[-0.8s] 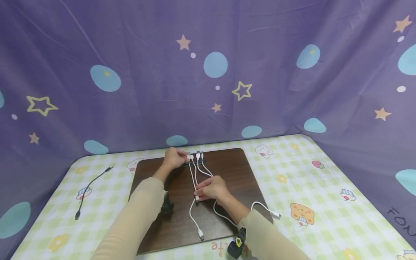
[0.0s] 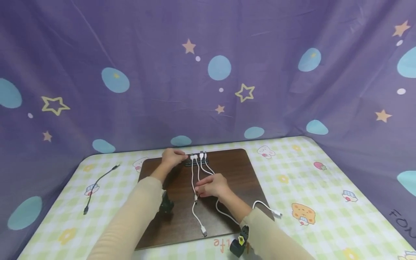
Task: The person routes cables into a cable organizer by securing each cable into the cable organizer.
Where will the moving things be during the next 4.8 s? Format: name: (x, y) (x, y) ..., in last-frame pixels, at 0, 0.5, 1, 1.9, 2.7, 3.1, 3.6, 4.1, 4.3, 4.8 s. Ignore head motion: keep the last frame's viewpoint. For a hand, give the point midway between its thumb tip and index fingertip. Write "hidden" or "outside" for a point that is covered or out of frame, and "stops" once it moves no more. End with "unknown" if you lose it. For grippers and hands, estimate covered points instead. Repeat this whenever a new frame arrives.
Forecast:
short black cable: (95, 185) (95, 185) (95, 185) (95, 185) (114, 168) (118, 170) (119, 171) (109, 199) (111, 201) (114, 204)
left hand: (181, 156) (170, 157) (156, 159) (125, 166) (107, 171) (109, 174) (111, 175) (113, 178) (114, 180) (115, 183)
right hand: (191, 187) (187, 185) (178, 188) (162, 196) (157, 200) (155, 200) (148, 202) (140, 205) (136, 207) (125, 207)

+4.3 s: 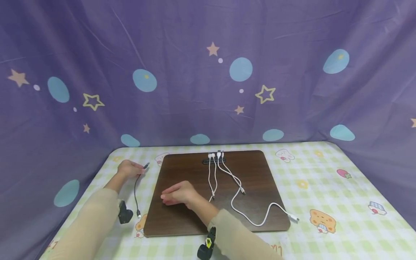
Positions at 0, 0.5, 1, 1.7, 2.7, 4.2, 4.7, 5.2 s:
short black cable: (135, 190) (137, 193) (137, 196) (144, 188) (175, 182) (202, 174) (207, 174) (209, 174)
left hand: (138, 171) (139, 174) (140, 175) (147, 167) (171, 158) (196, 152) (200, 152) (202, 154)
right hand: (157, 197) (147, 196) (139, 201) (138, 202) (169, 194) (199, 183) (204, 183) (206, 184)

